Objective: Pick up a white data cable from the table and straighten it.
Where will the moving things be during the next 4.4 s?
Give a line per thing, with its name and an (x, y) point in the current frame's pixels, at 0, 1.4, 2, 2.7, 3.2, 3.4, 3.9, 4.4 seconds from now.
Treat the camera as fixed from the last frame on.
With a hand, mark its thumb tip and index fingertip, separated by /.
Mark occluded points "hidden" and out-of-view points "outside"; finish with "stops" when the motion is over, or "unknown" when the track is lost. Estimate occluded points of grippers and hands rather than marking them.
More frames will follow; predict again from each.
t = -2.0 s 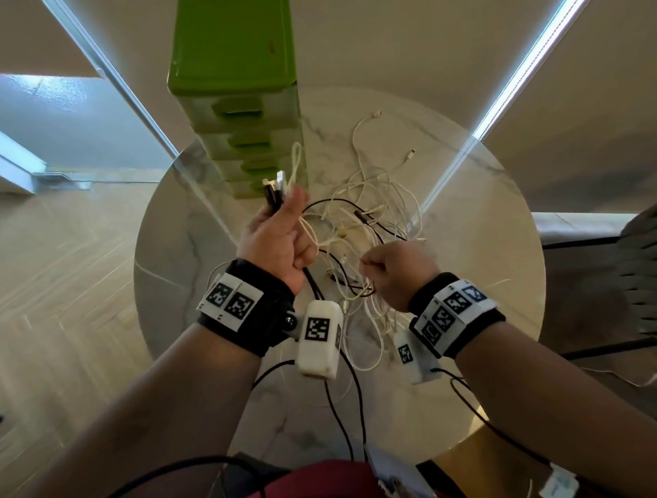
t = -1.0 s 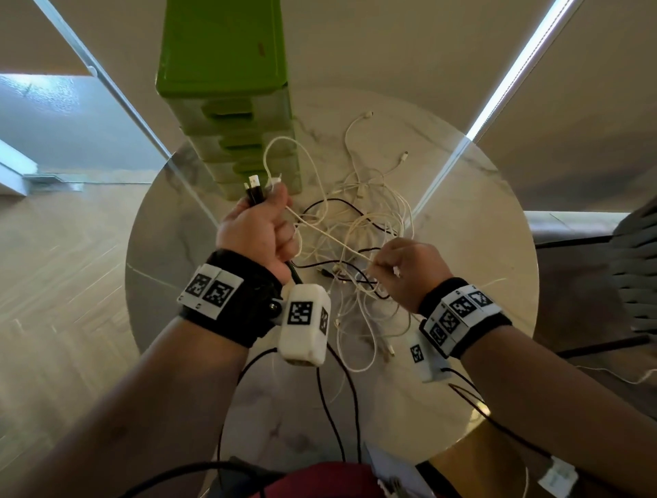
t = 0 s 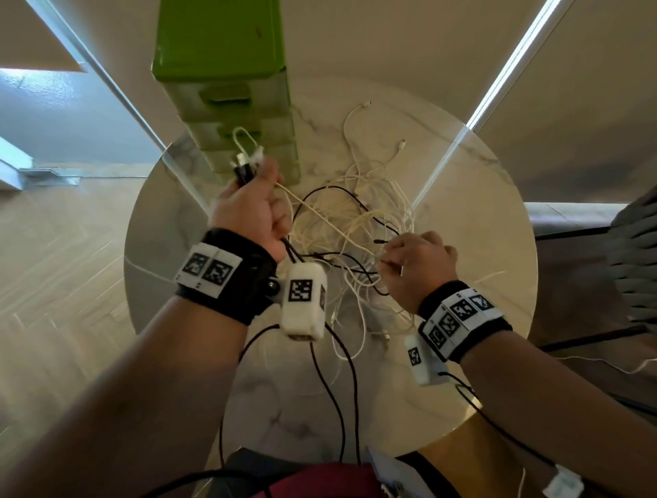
bundle of black and white cables: (257, 200) (481, 247) (583, 272) (591, 301) (635, 318) (603, 287) (496, 261) (476, 257)
white data cable: (326, 222) (506, 320) (588, 316) (646, 345) (656, 355) hidden hidden hidden
left hand: (271, 155)/(273, 178) (512, 219)/(462, 223) (621, 238)/(582, 252) (656, 249)/(617, 258) outside/(647, 278) (625, 241)/(630, 266) (474, 197)/(516, 235) (470, 212)/(484, 244)
right hand: (379, 262)/(378, 268) (533, 333)/(545, 326) (556, 314)/(539, 293) (621, 367)/(639, 407) (619, 371)/(623, 381) (603, 320)/(601, 355) (507, 295)/(508, 313) (490, 298)/(499, 324)

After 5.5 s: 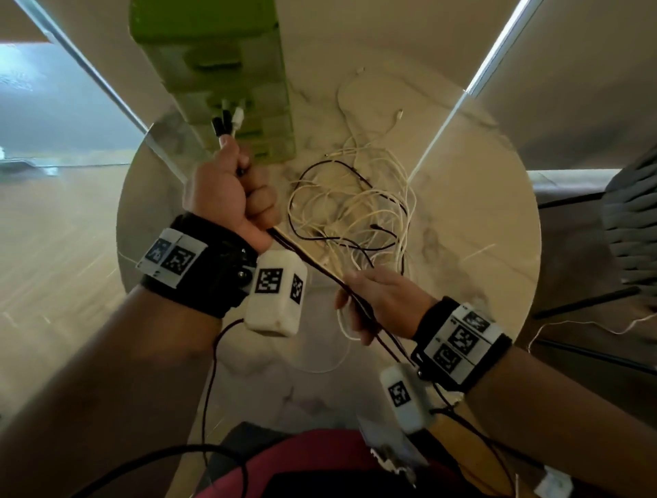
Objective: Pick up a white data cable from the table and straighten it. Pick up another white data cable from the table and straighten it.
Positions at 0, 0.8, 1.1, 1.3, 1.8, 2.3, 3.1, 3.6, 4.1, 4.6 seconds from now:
bundle of black and white cables: (265, 221) (257, 232) (265, 238) (265, 239) (312, 217) (266, 191) (326, 199) (306, 199) (296, 195) (295, 189)
white data cable: (354, 267) (350, 295) (350, 298) (347, 295) (333, 214) (371, 173) (345, 206) (339, 238) (350, 177) (358, 177)
left hand: (229, 137)/(247, 166) (235, 173)/(242, 196) (246, 180)/(253, 202) (246, 182)/(252, 205) (324, 189)/(336, 193) (246, 118)/(286, 140) (341, 182)/(359, 191) (312, 175)/(333, 182) (297, 157)/(320, 167) (287, 149)/(300, 171)
right hand: (341, 276)/(345, 308) (350, 339)/(366, 328) (350, 333)/(365, 313) (350, 311)/(365, 317) (342, 226)/(339, 237) (399, 212)/(414, 232) (336, 221)/(329, 217) (349, 268)/(353, 273) (359, 194)/(348, 207) (371, 204)/(358, 206)

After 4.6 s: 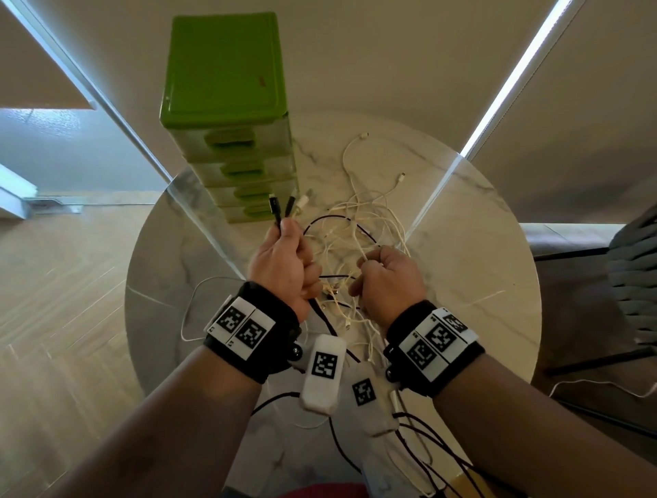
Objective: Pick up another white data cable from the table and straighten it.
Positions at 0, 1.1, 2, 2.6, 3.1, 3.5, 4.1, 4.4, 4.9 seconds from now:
bundle of black and white cables: (294, 255) (301, 263) (294, 255) (313, 279) (333, 281) (321, 270) (434, 298) (497, 311) (612, 371)
white data cable: (354, 244) (367, 271) (333, 268) (358, 281) (358, 281) (355, 276) (458, 309) (585, 396) (612, 422)
left hand: (288, 218)/(299, 240) (341, 237)/(324, 246) (299, 220)/(303, 241) (332, 246)/(322, 261) (352, 252)/(347, 268) (331, 233)/(336, 257) (456, 269)/(463, 291) (523, 260)/(518, 292) (639, 331)/(609, 352)
right hand: (366, 269)/(354, 270) (385, 276)/(390, 296) (351, 291)/(361, 319) (369, 288)/(374, 314) (363, 289)/(367, 315) (373, 293)/(377, 318) (440, 323)/(436, 333) (568, 419)/(573, 447) (555, 413)/(545, 369)

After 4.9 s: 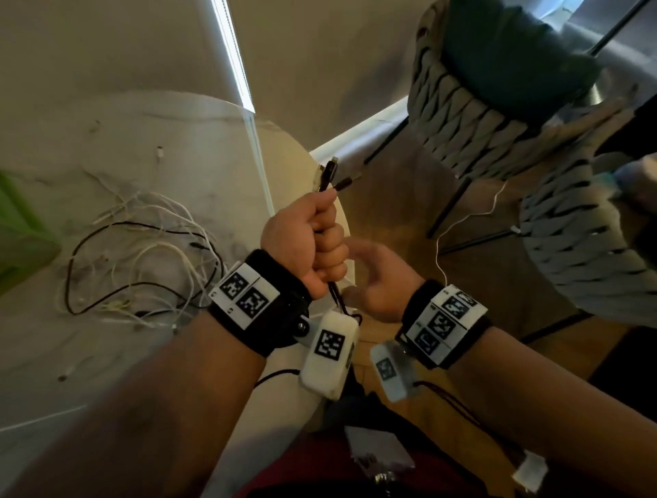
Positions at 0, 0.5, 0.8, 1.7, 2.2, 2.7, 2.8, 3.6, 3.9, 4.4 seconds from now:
bundle of black and white cables: (326, 241) (289, 238) (241, 244) outside outside (26, 371) (38, 372) outside (19, 327) outside
white data cable: (344, 282) (355, 302) (257, 250) (121, 413) (121, 427) (154, 434) (160, 433) hidden hidden hidden
white data cable: hidden hidden hidden (167, 301) (155, 314) (169, 254) (174, 270) (80, 294) (97, 279) (91, 285)
left hand: (332, 194)/(309, 228) (265, 169)/(281, 196) (225, 201)/(235, 222) outside outside (41, 315)/outside (48, 316)/outside outside (42, 272)/(16, 290) (7, 306)/outside
right hand: (336, 295)/(322, 262) (332, 268)/(364, 303) (264, 269)/(280, 290) (181, 325)/(191, 328) (157, 323)/(157, 329) (171, 251)/(165, 260) (176, 272)/(172, 278) (130, 292)/(176, 307) (106, 269)/(142, 289) (112, 274)/(154, 283)

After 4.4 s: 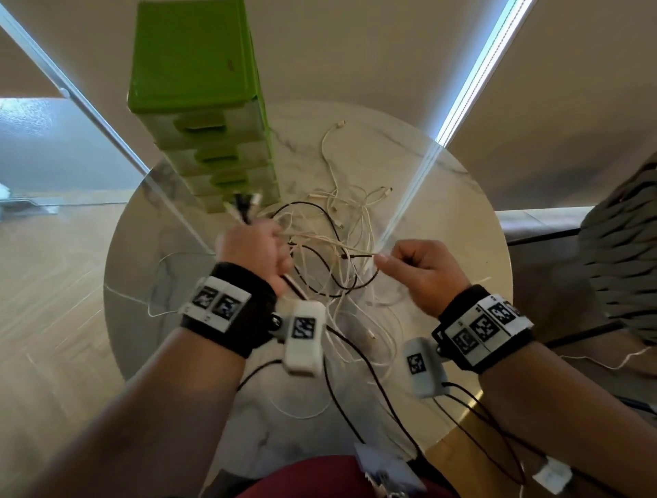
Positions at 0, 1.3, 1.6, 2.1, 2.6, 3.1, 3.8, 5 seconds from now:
bundle of black and white cables: (265, 252) (314, 276) (308, 288) (292, 284) (303, 268) (304, 276) (309, 295) (298, 287)
white data cable: (344, 252) (342, 259) (354, 262) (362, 264) (366, 251) (319, 288) (346, 282) (344, 261)
tangle of white and black cables: (334, 244) (334, 244) (334, 244) (334, 244) (334, 244) (334, 244) (334, 244) (344, 222)
left hand: (282, 233)/(272, 237) (325, 238)/(336, 253) (313, 268)/(303, 273) (285, 250)/(286, 264) (346, 256)/(314, 253) (333, 251)/(338, 263) (342, 295)/(335, 302) (323, 259)/(313, 261)
right hand: (372, 254)/(399, 279) (343, 265)/(334, 284) (365, 233)/(357, 252) (405, 232)/(405, 221) (383, 270)/(368, 237) (311, 288)/(335, 322) (353, 242)/(345, 248) (358, 261)/(353, 253)

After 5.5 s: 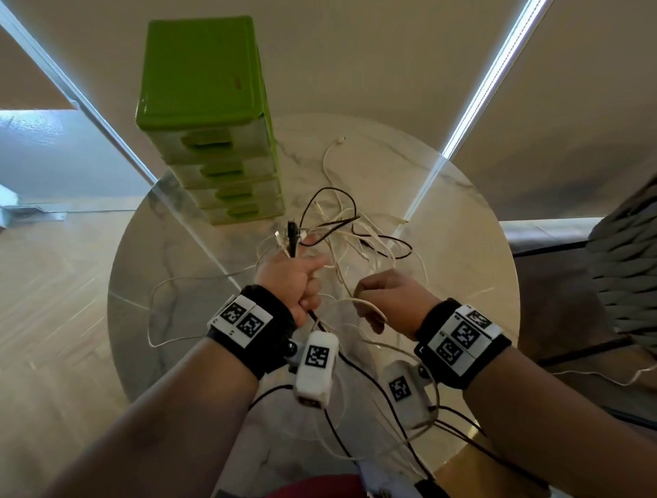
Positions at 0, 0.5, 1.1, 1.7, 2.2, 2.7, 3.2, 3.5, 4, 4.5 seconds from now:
bundle of black and white cables: (302, 287) (318, 299) (319, 305) (319, 302) (436, 312) (551, 362) (500, 357) (446, 323) (482, 336) (433, 327)
white data cable: (351, 298) (349, 294) (360, 284) (366, 277) (466, 365) (564, 397) (535, 394) (481, 352) (479, 355) (477, 359)
left hand: (324, 260)/(319, 253) (346, 283)/(343, 285) (351, 296)/(343, 297) (329, 266)/(317, 279) (445, 263)/(425, 282) (566, 312)/(556, 336) (524, 289)/(519, 311) (452, 245)/(447, 270) (493, 275)/(483, 300) (437, 242)/(429, 265)
right hand: (355, 304)/(357, 317) (350, 291)/(343, 300) (355, 269)/(355, 271) (385, 295)/(375, 300) (479, 359)/(472, 370) (571, 390)/(546, 358) (521, 415)/(530, 437) (514, 414)/(531, 434) (464, 360)/(477, 360) (522, 430)/(545, 455)

